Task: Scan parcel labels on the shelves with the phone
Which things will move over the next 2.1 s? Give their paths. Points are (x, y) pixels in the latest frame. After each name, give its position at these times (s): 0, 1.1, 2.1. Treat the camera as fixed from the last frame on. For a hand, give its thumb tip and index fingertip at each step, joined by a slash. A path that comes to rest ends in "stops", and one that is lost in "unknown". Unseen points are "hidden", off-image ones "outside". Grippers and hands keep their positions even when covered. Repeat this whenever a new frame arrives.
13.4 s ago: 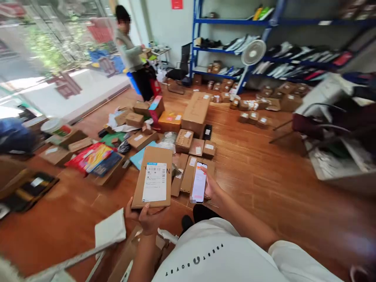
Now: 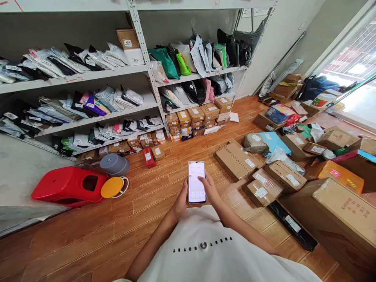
smartphone: (197, 182) (189, 174) (166, 146)
right hand: (198, 177)/(197, 174) (195, 180)/(190, 173) (170, 147)/(167, 145)

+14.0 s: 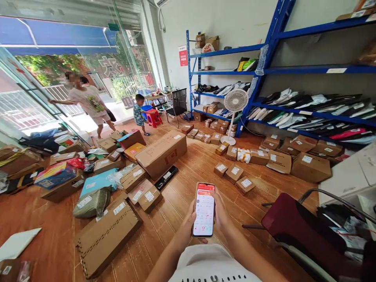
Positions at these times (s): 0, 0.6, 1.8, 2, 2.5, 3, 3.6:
smartphone: (204, 209) (199, 197) (201, 203) (202, 204) (199, 202) (198, 203) (201, 204)
left hand: (197, 210)/(198, 195) (197, 222)/(191, 189) (197, 228)/(192, 192) (197, 229)/(192, 192) (195, 226)/(191, 193) (194, 226)/(190, 193) (197, 230)/(193, 193)
right hand: (209, 190)/(205, 190) (205, 205)/(199, 193) (206, 194)/(201, 195) (209, 191)/(203, 194) (213, 213)/(211, 191) (213, 211)/(211, 192) (199, 199)/(200, 192)

